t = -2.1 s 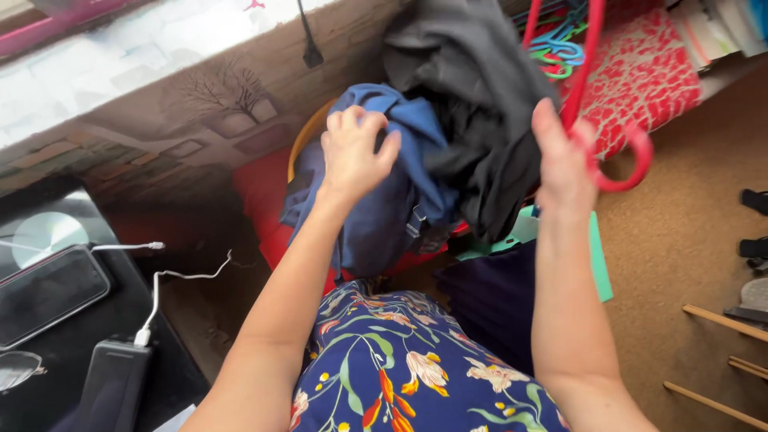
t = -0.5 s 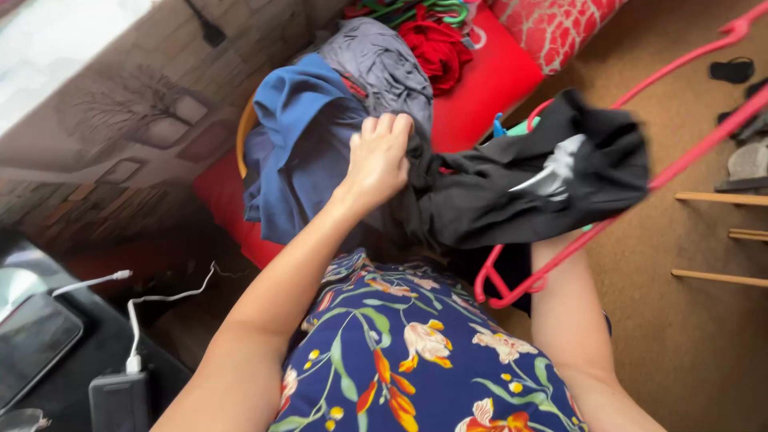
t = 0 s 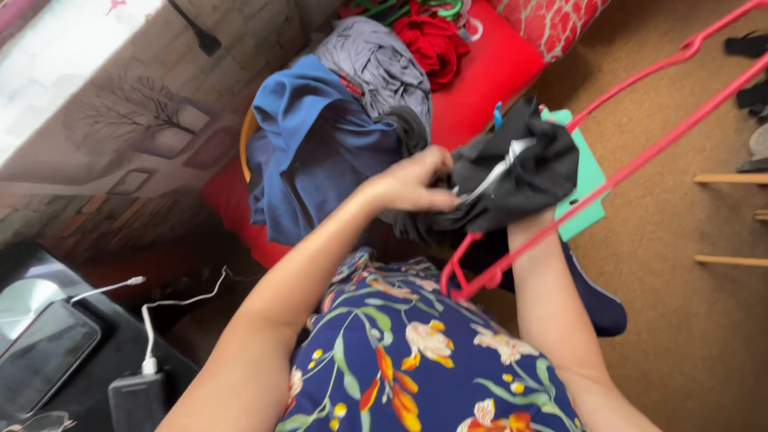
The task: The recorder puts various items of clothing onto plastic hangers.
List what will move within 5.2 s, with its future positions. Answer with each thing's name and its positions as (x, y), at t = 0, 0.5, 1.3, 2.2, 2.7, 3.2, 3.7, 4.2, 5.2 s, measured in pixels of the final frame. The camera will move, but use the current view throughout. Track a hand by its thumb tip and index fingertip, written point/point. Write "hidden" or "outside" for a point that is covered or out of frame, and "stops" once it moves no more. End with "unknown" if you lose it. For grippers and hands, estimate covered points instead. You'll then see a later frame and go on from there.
black top with gray lining: (498, 180) (478, 178) (462, 176) (471, 161) (517, 193) (488, 188) (445, 152) (477, 181) (499, 217)
red plastic hanger: (600, 156) (577, 148) (515, 144) (553, 119) (609, 121) (549, 127) (474, 161) (531, 200) (587, 202)
left hand: (458, 197)/(445, 178) (416, 172)/(395, 145) (446, 182)/(474, 150) (405, 166)/(409, 108) (483, 173)/(481, 166) (484, 136)/(482, 91) (451, 79)/(446, 50) (449, 73)/(433, 69) (436, 136)/(446, 116)
right hand: (537, 133)/(527, 130) (561, 131)/(532, 119) (498, 123)/(473, 122) (552, 146)/(546, 143) (614, 156)/(602, 151) (532, 180)/(542, 166) (473, 196)/(478, 193) (532, 226)/(560, 200) (584, 224)/(584, 218)

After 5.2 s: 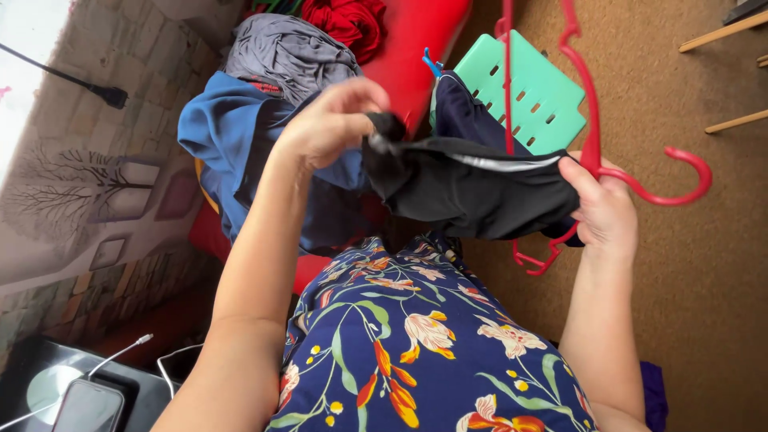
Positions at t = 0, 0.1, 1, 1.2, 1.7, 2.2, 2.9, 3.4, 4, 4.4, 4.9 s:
black top with gray lining: (468, 186) (462, 191) (386, 168) (377, 133) (393, 135) (397, 160) (390, 178) (436, 188) (441, 187) (462, 193) (448, 192)
red plastic hanger: (564, 138) (546, 131) (477, 196) (468, 191) (476, 187) (483, 146) (415, 157) (437, 149) (476, 152) (456, 156) (464, 149)
left hand: (371, 123)/(374, 97) (387, 145)/(401, 140) (378, 91)/(369, 81) (430, 128)/(421, 116) (459, 162)/(451, 145) (413, 119)/(396, 107) (346, 130)/(306, 135) (362, 136)/(337, 137) (399, 129)/(365, 124) (380, 136)/(346, 125) (383, 122)/(353, 118)
right hand: (566, 164)/(565, 156) (556, 155)/(557, 145) (507, 197)/(495, 191) (476, 185)/(469, 178) (476, 179)/(471, 167) (492, 168)/(496, 171) (502, 232)/(498, 206) (580, 231)/(584, 207) (579, 220)/(579, 203) (645, 208)/(647, 211) (588, 216)/(588, 213)

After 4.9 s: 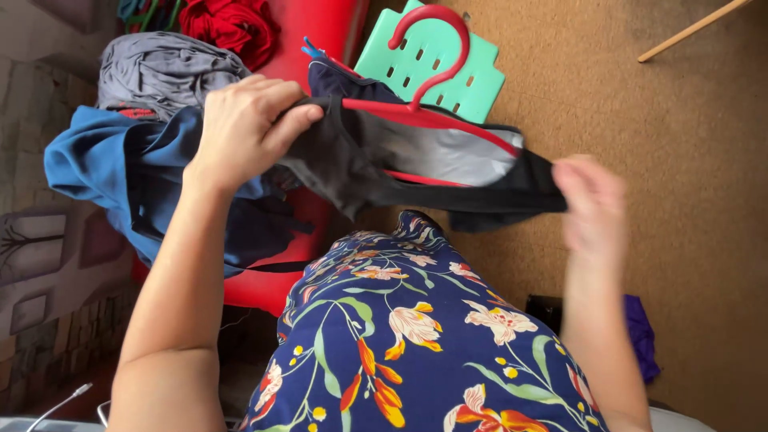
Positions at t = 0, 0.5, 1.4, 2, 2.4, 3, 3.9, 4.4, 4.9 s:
black top with gray lining: (408, 174) (434, 181) (396, 177) (398, 169) (437, 194) (413, 165) (485, 204) (452, 172) (475, 176)
red plastic hanger: (414, 126) (419, 128) (390, 131) (386, 124) (393, 161) (400, 113) (423, 183) (413, 112) (494, 125)
left hand: (319, 113)/(287, 114) (342, 122)/(296, 121) (316, 126)/(268, 130) (314, 120)/(274, 129) (311, 145)/(279, 143) (323, 111)/(292, 124) (337, 171)/(299, 160) (320, 112)/(280, 124) (386, 116)/(341, 121)
right hand: (562, 172)/(562, 168) (597, 182)/(607, 178) (553, 185)/(547, 177) (512, 186)/(508, 179) (594, 174)/(589, 170) (536, 183)/(534, 174) (651, 171)/(654, 168) (643, 178)/(644, 166) (598, 174)/(618, 142)

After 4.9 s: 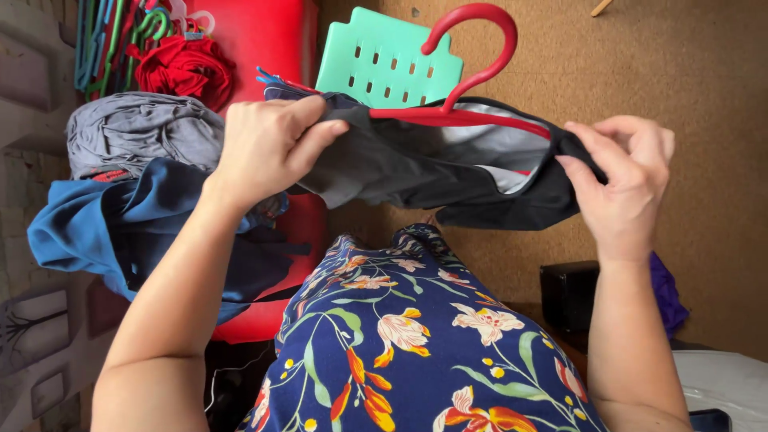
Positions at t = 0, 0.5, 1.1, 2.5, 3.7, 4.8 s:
black top with gray lining: (438, 174) (444, 162) (447, 169) (433, 151) (412, 197) (416, 193)
red plastic hanger: (450, 122) (494, 122) (547, 95) (509, 46) (400, 165) (425, 139)
left hand: (343, 126)/(299, 136) (363, 64)/(356, 73) (302, 94)/(303, 90) (364, 213)/(346, 207) (322, 171)/(295, 179) (343, 114)/(305, 120)
right hand: (560, 158)/(573, 125) (599, 177)/(603, 166) (669, 149)/(668, 152) (586, 104)/(597, 110) (502, 193)/(522, 164) (549, 192)/(557, 185)

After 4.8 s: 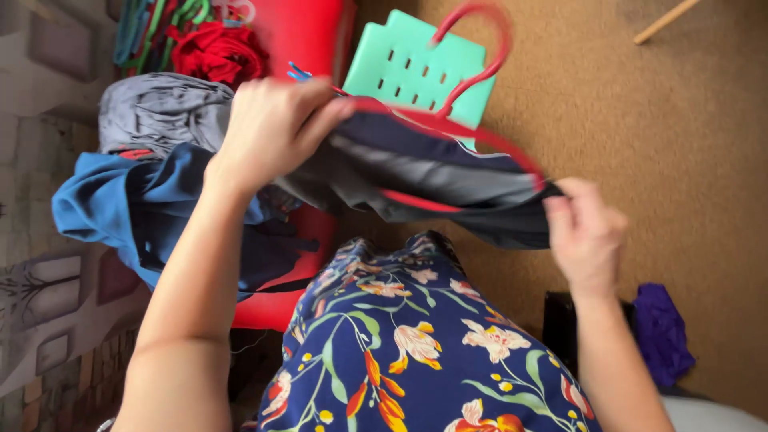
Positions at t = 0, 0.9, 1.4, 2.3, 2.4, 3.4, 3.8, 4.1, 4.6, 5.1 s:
black top with gray lining: (420, 192) (406, 172) (407, 154) (376, 196) stops
red plastic hanger: (432, 138) (439, 135) (420, 104) hidden hidden hidden hidden hidden hidden hidden
blue garment with straps: (144, 210) (144, 210) (144, 210) (144, 210) (144, 210) (144, 210) (190, 220) (216, 161) (103, 112) (154, 166)
light blue plastic hanger: hidden hidden hidden outside outside (61, 107) (43, 176) (92, 101) (187, 149) (72, 86)
left hand: (353, 108)/(316, 113) (321, 74)/(311, 66) (321, 63)/(302, 47) (129, 59)/(101, 42) (129, 56)/(102, 39) outside (89, 258)/(56, 234) (158, 287)/(102, 275) outside (197, 255)/(119, 217)
right hand: (553, 197)/(561, 190) (496, 171)/(497, 173) (434, 117)/(431, 111) outside outside (77, 69)/(89, 57) (136, 292)/(26, 196) (141, 139)/(107, 125) outside (103, 176)/(45, 127)

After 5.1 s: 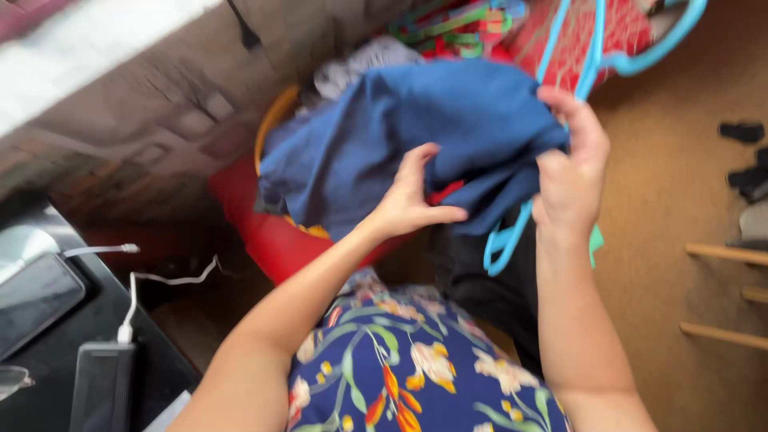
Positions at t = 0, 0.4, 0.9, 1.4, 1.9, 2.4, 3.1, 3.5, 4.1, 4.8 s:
blue garment with straps: (432, 132) (375, 129) (373, 143) (392, 125) (380, 113) (367, 145) (400, 166) (405, 161) (393, 175) (404, 176)
light blue plastic hanger: (570, 84) (552, 88) (444, 131) (602, 66) (611, 94) (577, 96) (536, 127) (516, 113) (455, 126) (479, 90)
left hand: (461, 207)/(436, 147) (346, 23)/(348, 30) (403, 188)/(376, 134) (265, 38)/(272, 41) (347, 102)/(356, 98) (328, 129)/(340, 125) (316, 117)/(303, 120) (372, 126)/(360, 125) (418, 147)/(412, 147) (463, 112)/(459, 107)
right hand: (524, 130)/(541, 89) (538, 117)/(543, 111) (401, 173)/(422, 156) (584, 131)/(584, 116) (589, 116)/(603, 120) (540, 135)/(558, 113) (516, 167)/(523, 141) (536, 133)/(553, 106) (482, 149)/(489, 126) (509, 124)/(512, 96)

